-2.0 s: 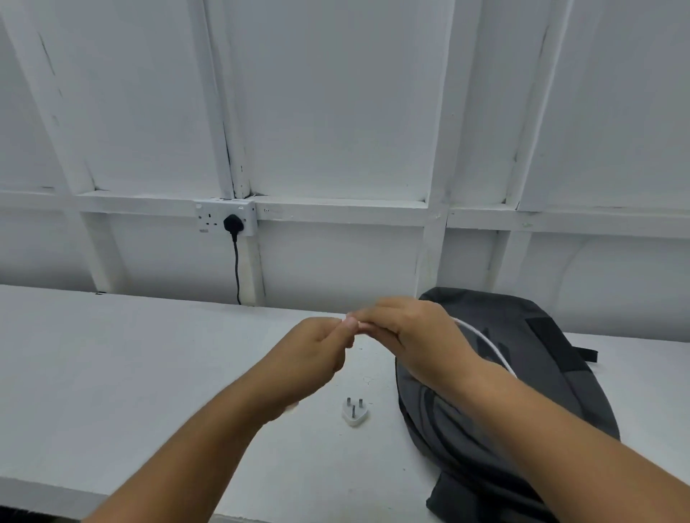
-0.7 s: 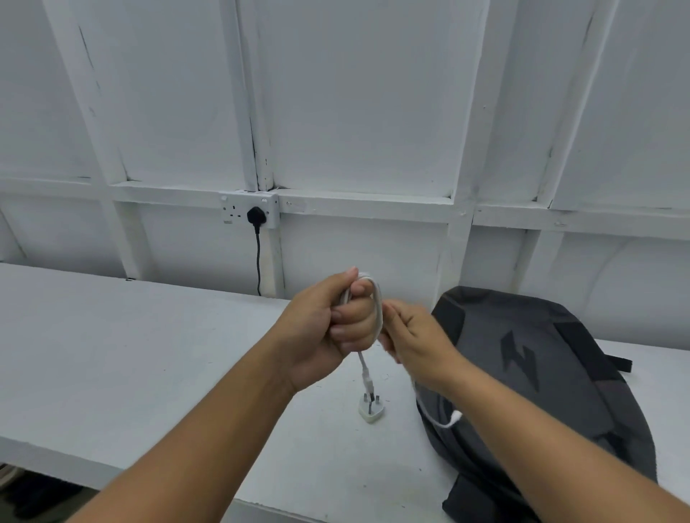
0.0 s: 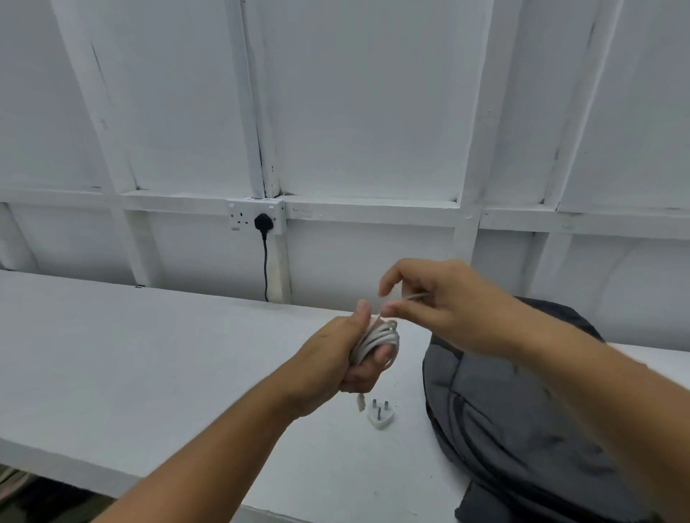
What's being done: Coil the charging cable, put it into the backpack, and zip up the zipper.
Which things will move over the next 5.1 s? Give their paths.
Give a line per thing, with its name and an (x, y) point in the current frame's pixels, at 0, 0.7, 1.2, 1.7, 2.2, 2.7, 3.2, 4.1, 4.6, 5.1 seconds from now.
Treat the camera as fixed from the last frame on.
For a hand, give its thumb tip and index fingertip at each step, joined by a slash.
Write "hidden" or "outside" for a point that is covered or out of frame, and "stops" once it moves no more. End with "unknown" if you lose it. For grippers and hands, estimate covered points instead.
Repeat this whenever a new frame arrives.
white charging cable: (376, 340) (369, 328) (380, 332) (374, 325) (377, 349) (371, 332) (362, 343) (343, 317) (383, 355) (373, 351)
left hand: (376, 301)/(378, 361) (374, 293)/(373, 311) (375, 285)/(374, 309) (370, 276)/(368, 298) (387, 299)/(374, 323) (371, 279)/(366, 309) (367, 295)/(358, 320) (323, 264)/(331, 296) (384, 308)/(379, 329) (386, 307)/(377, 315)
right hand: (383, 303)/(385, 294) (378, 305)/(361, 308) (382, 310)/(364, 310) (376, 299)/(368, 321) (376, 319)/(366, 324) (381, 316)/(367, 313) (370, 323)/(345, 312) (415, 309)/(389, 310) (357, 351)/(363, 308) (370, 361)/(354, 341)

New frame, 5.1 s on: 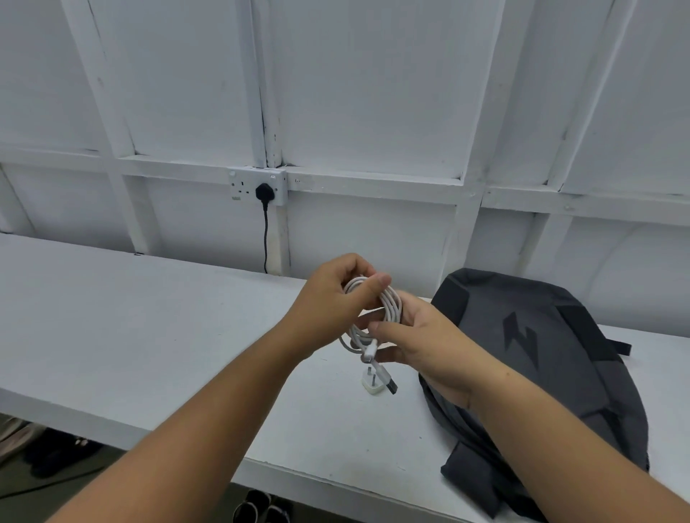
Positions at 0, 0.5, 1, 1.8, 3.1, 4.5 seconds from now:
white charging cable: (372, 315) (398, 326) (414, 341) (398, 341) (446, 380) (546, 370)
white three-pin plug adapter: (373, 383) (373, 383) (380, 379) (401, 344) (452, 376) hidden
dark gray backpack: (537, 375) (537, 375) (537, 375) (537, 375) (535, 382) (560, 372)
left hand: (386, 273)/(377, 282) (384, 290)/(395, 305) (387, 396)/(385, 368) (419, 346)/(416, 334) (445, 357)/(450, 350) (566, 350)/(528, 324)
right hand: (368, 324)/(354, 305) (406, 322)/(405, 326) (424, 337)/(426, 341) (401, 340)/(388, 327) (566, 484)/(542, 449) (617, 277)/(596, 277)

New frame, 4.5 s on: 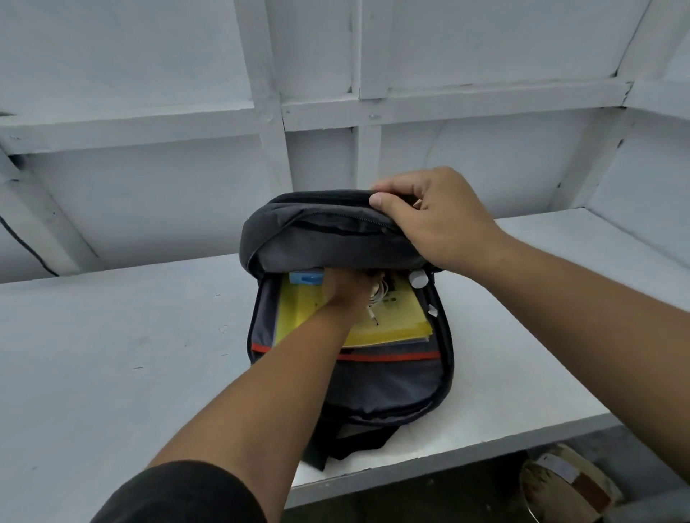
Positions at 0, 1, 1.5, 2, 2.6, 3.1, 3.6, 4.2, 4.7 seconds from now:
dark gray backpack: (347, 313) (351, 319) (351, 319) (351, 319) (353, 314) (361, 320) (353, 312) (350, 313) (346, 311)
left hand: (387, 270)/(357, 252) (238, 303)/(239, 285) (254, 287)/(260, 292) (227, 357)/(240, 350) (370, 435)/(362, 446) (377, 419)/(390, 388) (374, 428)/(378, 392) (379, 419)/(378, 391) (374, 425)/(375, 397)
right hand: (375, 194)/(361, 198) (382, 353)/(345, 282) (367, 355)/(317, 279) (365, 356)/(318, 279) (357, 355)/(348, 290) (374, 438)/(390, 436) (384, 428)/(393, 446) (416, 401)/(435, 419) (454, 305)/(469, 317)

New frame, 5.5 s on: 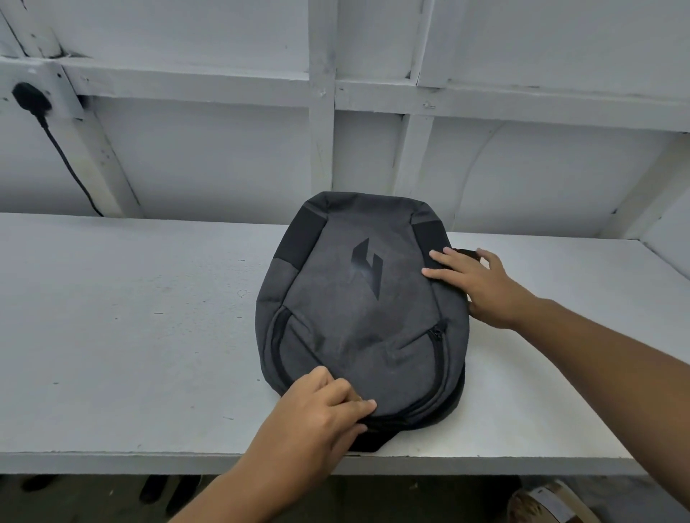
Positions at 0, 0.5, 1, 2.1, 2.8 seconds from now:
dark gray backpack: (364, 311) (376, 304) (360, 346) (373, 181) (372, 172)
left hand: (367, 432)/(377, 410) (222, 292)/(236, 278) (279, 379)/(266, 378) (302, 208)/(282, 167) (312, 190)/(285, 155)
right hand: (456, 299)/(426, 269) (394, 391)/(388, 338) (319, 278)/(332, 273) (431, 216)/(447, 197) (429, 190)/(459, 164)

